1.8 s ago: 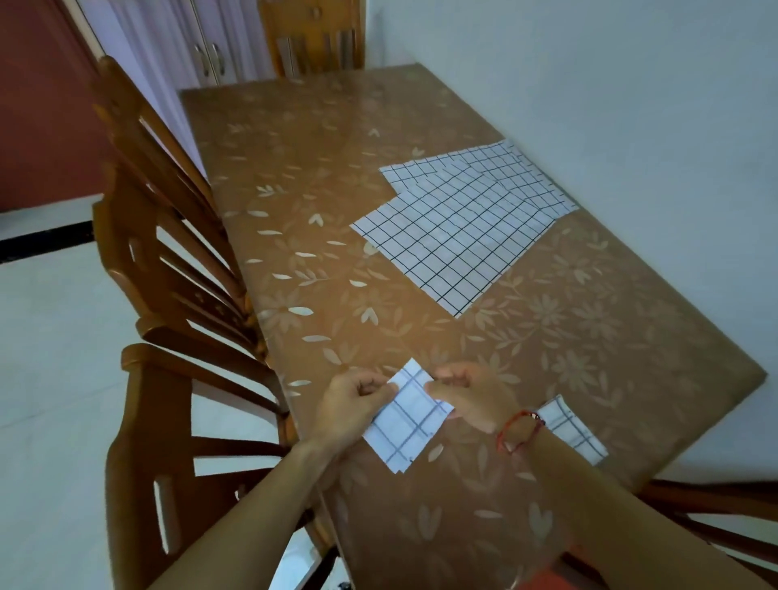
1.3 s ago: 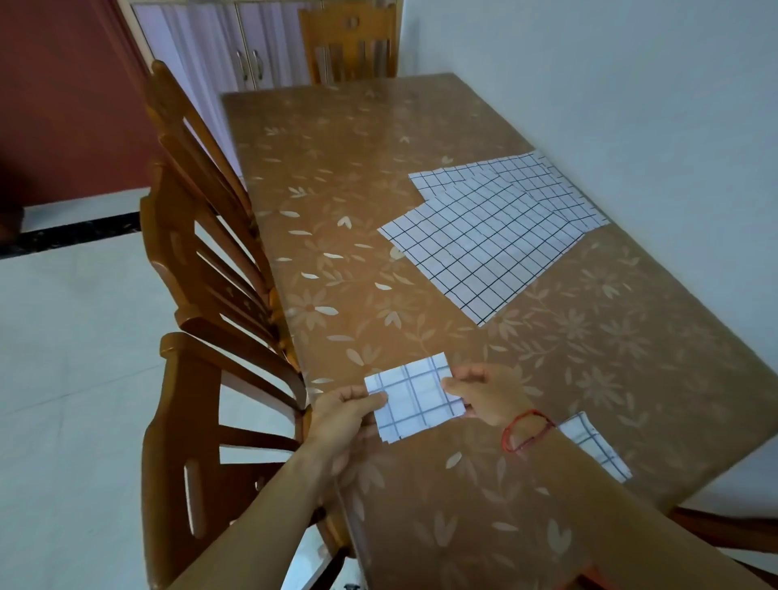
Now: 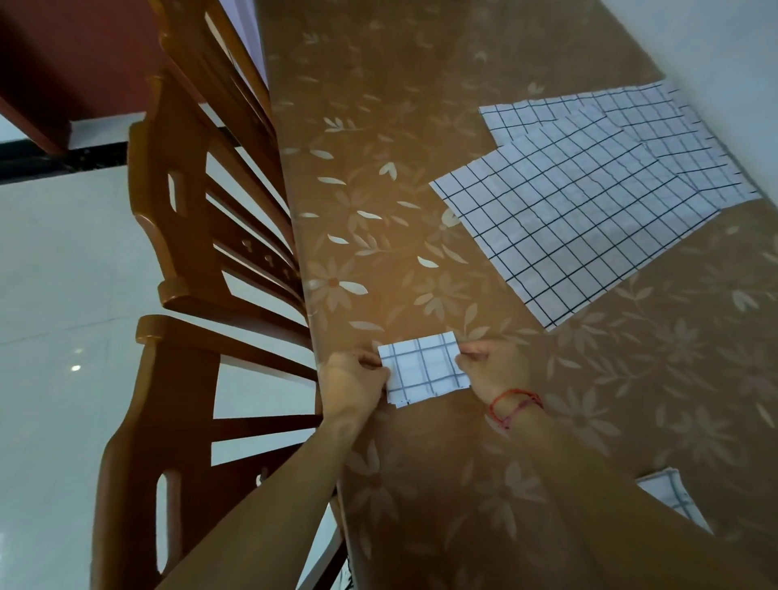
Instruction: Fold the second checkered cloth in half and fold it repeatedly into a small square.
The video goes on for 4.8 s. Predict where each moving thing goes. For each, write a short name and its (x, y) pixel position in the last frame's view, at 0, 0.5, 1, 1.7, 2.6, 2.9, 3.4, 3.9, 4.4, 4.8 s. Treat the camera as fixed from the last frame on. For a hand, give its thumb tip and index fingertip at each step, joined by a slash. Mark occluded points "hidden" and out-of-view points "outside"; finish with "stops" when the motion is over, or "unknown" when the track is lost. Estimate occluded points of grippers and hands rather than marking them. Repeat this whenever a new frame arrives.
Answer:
white checkered cloth: (423, 369) (424, 367) (441, 348) (425, 367) (425, 370) (425, 371) (421, 370) (419, 369) (417, 369) (422, 374)
left hand: (384, 369)/(384, 364) (383, 350)/(384, 343) (396, 383)/(397, 348) (396, 385)/(397, 346) (375, 364)/(387, 355) (376, 371)/(391, 360) (371, 368)/(385, 356) (368, 368)/(383, 358) (364, 371)/(378, 357) (357, 362)/(377, 361)
right hand: (464, 359)/(451, 352) (460, 346)/(460, 339) (412, 375)/(405, 337) (450, 399)/(459, 359) (467, 334)/(451, 353) (467, 327)/(448, 349) (463, 330)/(441, 344) (461, 358)/(446, 330) (460, 381)/(451, 373) (464, 370)/(459, 343)

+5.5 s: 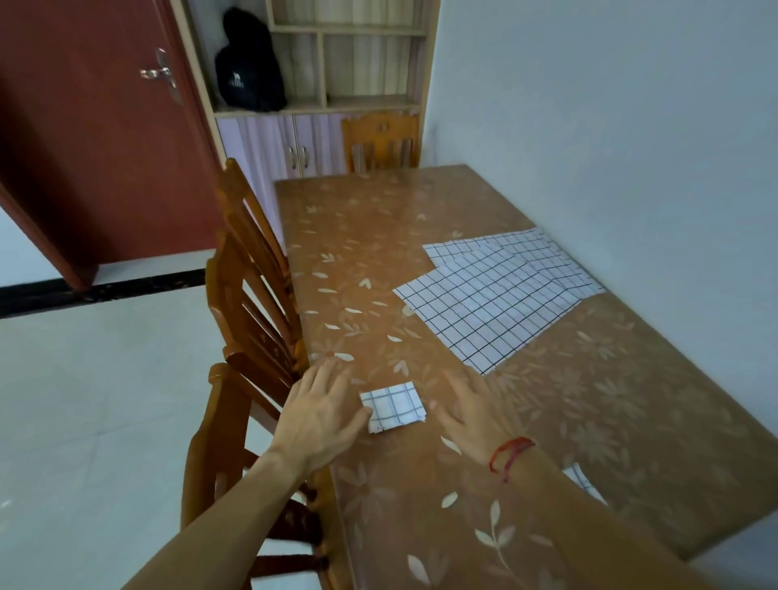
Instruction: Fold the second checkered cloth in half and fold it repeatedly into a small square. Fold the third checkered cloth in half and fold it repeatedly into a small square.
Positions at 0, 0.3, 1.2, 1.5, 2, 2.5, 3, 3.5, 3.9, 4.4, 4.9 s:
left hand: (368, 403)/(353, 364) (355, 397)/(335, 354) (76, 419)/(43, 378) outside outside (10, 232)/(4, 215) (110, 174)/(113, 161) (218, 154)/(237, 141) (287, 185)/(311, 173) (351, 224)/(377, 217) (379, 252)/(400, 246)
right hand: (435, 400)/(438, 368) (421, 394)/(421, 356) (168, 392)/(181, 342) (68, 362)/(95, 315) (27, 315)/(61, 269) (93, 226)/(114, 199) (163, 185)/(182, 164) (250, 173)/(279, 160) (302, 212)/(339, 208) (370, 251)/(404, 261) (385, 282)/(414, 287)

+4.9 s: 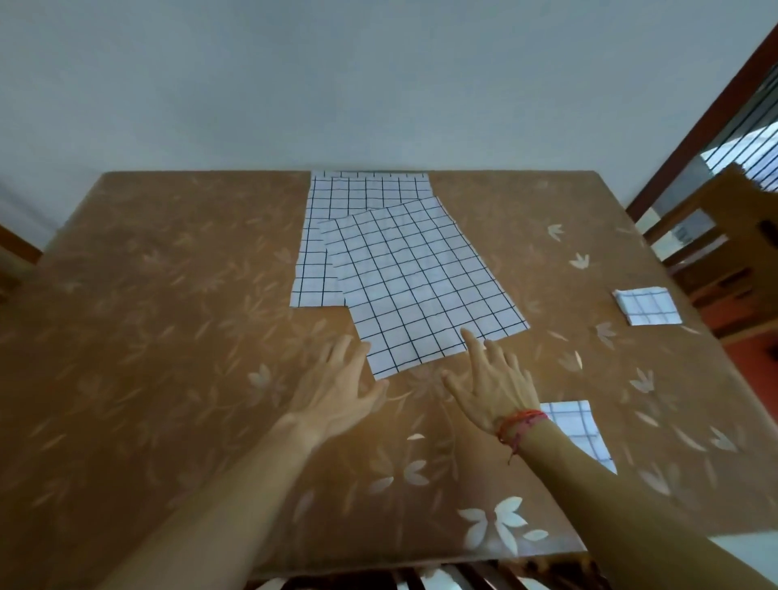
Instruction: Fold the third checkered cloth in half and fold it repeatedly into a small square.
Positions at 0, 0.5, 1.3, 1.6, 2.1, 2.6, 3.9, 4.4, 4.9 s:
white checkered cloth: (417, 282) (417, 280) (405, 284) (387, 304) (348, 347) (345, 392) (347, 376) stops
left hand: (386, 375)/(370, 337) (399, 349)/(393, 321) (365, 347)/(369, 347) (332, 348)/(340, 349) (243, 424)/(277, 387) (237, 452)/(248, 453) (255, 413)/(246, 374) (278, 421)/(283, 401) (319, 452)/(321, 419)
right hand: (441, 386)/(455, 347) (452, 339)/(479, 308) (448, 355)/(474, 345) (420, 394)/(444, 357) (449, 444)/(458, 460) (458, 483)/(470, 468) (416, 368)/(430, 363) (399, 412)/(415, 376) (352, 445)/(365, 406)

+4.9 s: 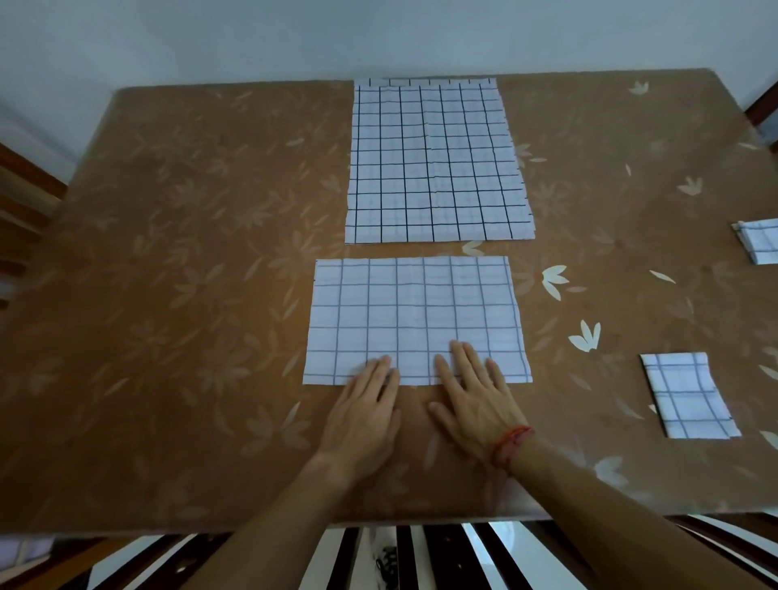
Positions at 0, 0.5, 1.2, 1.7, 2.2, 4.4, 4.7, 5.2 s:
white checkered cloth: (416, 320) (416, 321) (416, 322) (413, 322) (414, 320) (453, 354) (451, 344) (451, 342)
left hand: (396, 405)/(392, 369) (367, 405)/(355, 369) (345, 410)/(323, 372) (415, 365)/(410, 323) (417, 365)/(411, 324) (382, 385)/(381, 400) (384, 372)/(383, 379) (392, 377)/(385, 353)
right hand: (432, 399)/(440, 355) (394, 432)/(404, 391) (477, 412)/(496, 375) (505, 324)/(506, 326) (504, 293)/(505, 308) (520, 374)/(523, 375) (505, 355)/(513, 334) (509, 351)/(520, 319)

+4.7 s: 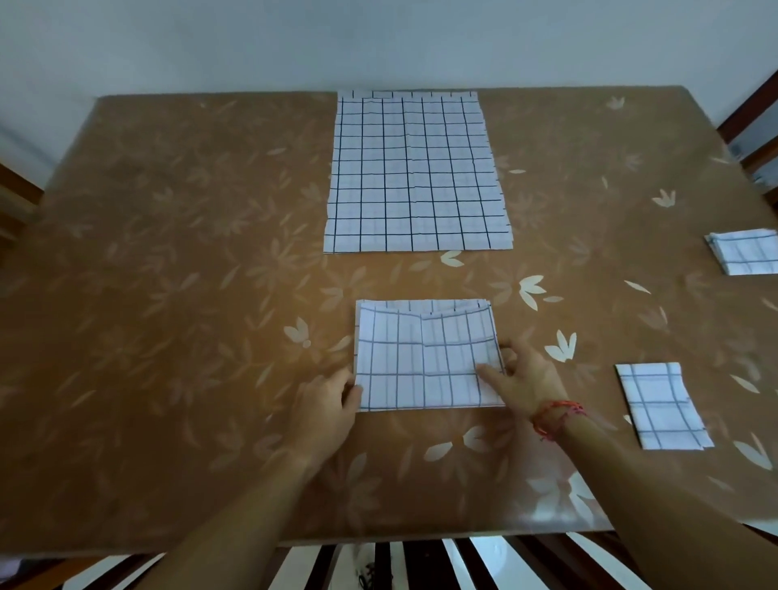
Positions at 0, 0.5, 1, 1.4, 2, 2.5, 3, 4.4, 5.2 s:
white checkered cloth: (427, 354) (427, 352) (426, 350) (426, 351) (427, 353) (426, 353) (426, 353) (437, 358) (419, 399)
left hand: (358, 382)/(357, 389) (367, 388)/(360, 363) (407, 442)/(399, 403) (397, 437)/(387, 397) (381, 446)/(374, 404) (383, 443)/(376, 397) (408, 407)/(406, 373) (393, 404)/(402, 366) (369, 444)/(371, 417)
right hand: (480, 365)/(489, 343) (485, 361)/(496, 329) (430, 440)/(430, 394) (412, 444)/(424, 404) (417, 452)/(428, 408) (472, 439)/(487, 391) (495, 353)/(494, 350) (451, 431)/(448, 411) (467, 432)/(461, 418)

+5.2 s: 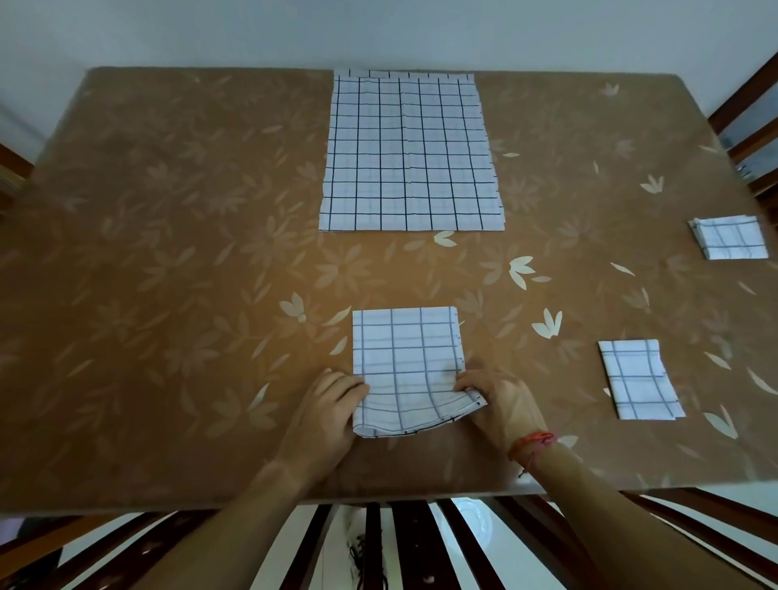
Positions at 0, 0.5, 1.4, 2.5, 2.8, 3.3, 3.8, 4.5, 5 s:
white checkered cloth: (410, 371) (408, 363) (405, 342) (401, 341) (401, 342) (403, 342) (404, 344) (407, 336) (412, 353)
left hand: (362, 412)/(364, 387) (358, 391)/(359, 391) (355, 366)/(352, 349) (351, 358)/(349, 326) (352, 358)/(349, 324) (352, 359)/(351, 325) (351, 358)/(351, 323) (356, 359)/(355, 320) (384, 388)/(385, 368)
right hand: (455, 402)/(450, 389) (464, 395)/(467, 389) (453, 346)/(460, 349) (379, 354)/(389, 317) (433, 349)/(445, 308) (425, 350)/(430, 291) (422, 333)/(429, 293) (440, 323)/(439, 328) (435, 365)/(436, 370)

